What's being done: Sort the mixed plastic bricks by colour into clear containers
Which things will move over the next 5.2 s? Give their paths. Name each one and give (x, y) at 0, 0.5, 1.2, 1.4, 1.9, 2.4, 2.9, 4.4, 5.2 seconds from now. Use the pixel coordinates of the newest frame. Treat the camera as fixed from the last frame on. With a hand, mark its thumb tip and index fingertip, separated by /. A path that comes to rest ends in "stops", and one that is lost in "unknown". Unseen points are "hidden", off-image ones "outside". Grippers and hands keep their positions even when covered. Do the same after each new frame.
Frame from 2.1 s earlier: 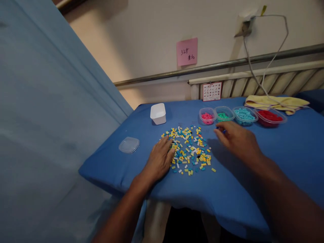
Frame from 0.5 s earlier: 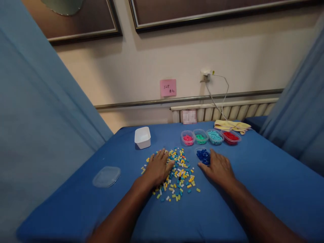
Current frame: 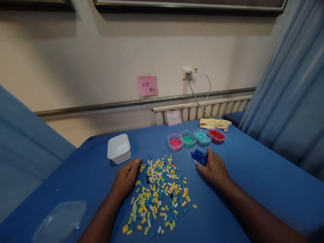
pile of mixed plastic bricks: (159, 191) (159, 190) (159, 190) (159, 190) (161, 184) (163, 187) (150, 181) (149, 186) (158, 191)
left hand: (140, 161)/(143, 163) (143, 163)/(146, 164) (144, 163)/(147, 164) (143, 164)/(146, 164) (148, 166)/(150, 158) (171, 171)/(175, 160) (188, 206)/(190, 181) (189, 204)/(190, 181) (151, 167)/(150, 161)
right hand: (199, 162)/(206, 149) (196, 164)/(204, 150) (192, 162)/(194, 148) (192, 163)/(194, 149) (192, 164)/(197, 147) (195, 164)/(200, 151) (193, 159)/(202, 149) (199, 160)/(205, 149) (198, 163)/(205, 155)

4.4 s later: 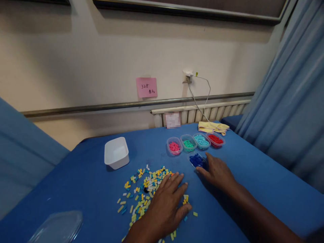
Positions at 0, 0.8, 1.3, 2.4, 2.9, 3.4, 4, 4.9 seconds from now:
pile of mixed plastic bricks: (149, 192) (159, 198) (160, 200) (160, 200) (160, 200) (160, 200) (160, 200) (173, 202)
clear tray of dark blue bricks: (198, 161) (199, 162) (198, 165) (193, 171) (224, 161) (231, 155) (236, 160) (236, 160)
left hand: (191, 212)/(191, 188) (151, 173)/(150, 167) (152, 175)/(156, 171) (155, 175)/(159, 172) (150, 171)/(154, 173) (148, 169)/(152, 170) (148, 168)/(152, 168) (174, 191)/(163, 177)
right hand: (199, 165)/(205, 153) (198, 168)/(204, 160) (197, 170)/(203, 162) (193, 179)/(198, 163) (222, 166)/(229, 156) (229, 159)/(236, 152) (227, 177)/(225, 168) (231, 194)/(225, 182)

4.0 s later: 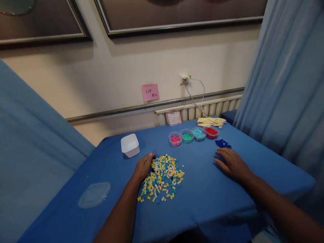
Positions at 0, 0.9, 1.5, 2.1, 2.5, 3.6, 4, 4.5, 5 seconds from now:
pile of mixed plastic bricks: (163, 176) (173, 179) (171, 178) (171, 178) (171, 178) (169, 172) (168, 175) (163, 172) (168, 171)
shallow clear plastic tray: (95, 194) (95, 194) (95, 194) (128, 190) (157, 187) (192, 155) stops
left hand: (153, 154)/(157, 155) (173, 170)/(165, 162) (149, 177)/(143, 169) unknown
right hand: (217, 160)/(216, 154) (219, 173)/(216, 165) unknown

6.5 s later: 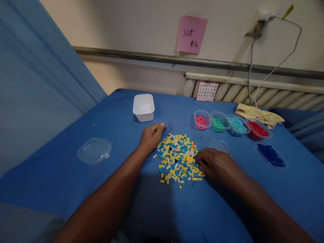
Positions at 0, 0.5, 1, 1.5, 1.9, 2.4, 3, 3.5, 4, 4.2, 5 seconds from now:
left hand: (164, 124)/(167, 130) (166, 124)/(167, 131) (166, 125)/(168, 132) (167, 125)/(168, 132) (167, 127)/(168, 134) (167, 127)/(167, 135) (167, 127)/(167, 135) (167, 128)/(167, 135) (168, 128)/(167, 136) stops
right hand: (201, 162)/(200, 165) (204, 159)/(199, 159) (208, 157)/(200, 150) (213, 148)/(208, 145) (201, 150)/(194, 148) (202, 151)/(197, 150) (224, 145)/(220, 142) (211, 151)/(209, 141) (198, 166)/(194, 165) (198, 166)/(195, 167) (202, 163)/(198, 163)

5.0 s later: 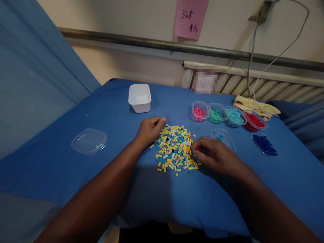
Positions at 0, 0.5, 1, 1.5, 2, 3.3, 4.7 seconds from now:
right hand: (197, 152)/(194, 152) (219, 139)/(216, 139) (198, 160)/(194, 163) (195, 172)/(195, 177) (209, 148)/(208, 150) (201, 163)/(195, 164) (190, 159)/(186, 159)

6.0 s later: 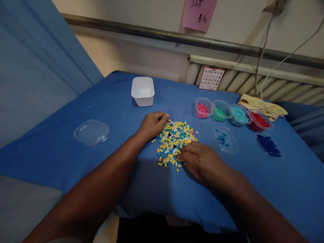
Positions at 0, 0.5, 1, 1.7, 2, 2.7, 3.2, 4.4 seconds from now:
right hand: (185, 160)/(182, 164) (184, 158)/(184, 164) (189, 158)/(186, 158) (232, 130)/(231, 129) (188, 158)/(184, 159) (182, 168)/(181, 173) (191, 156)/(183, 152) (184, 150)/(180, 150)

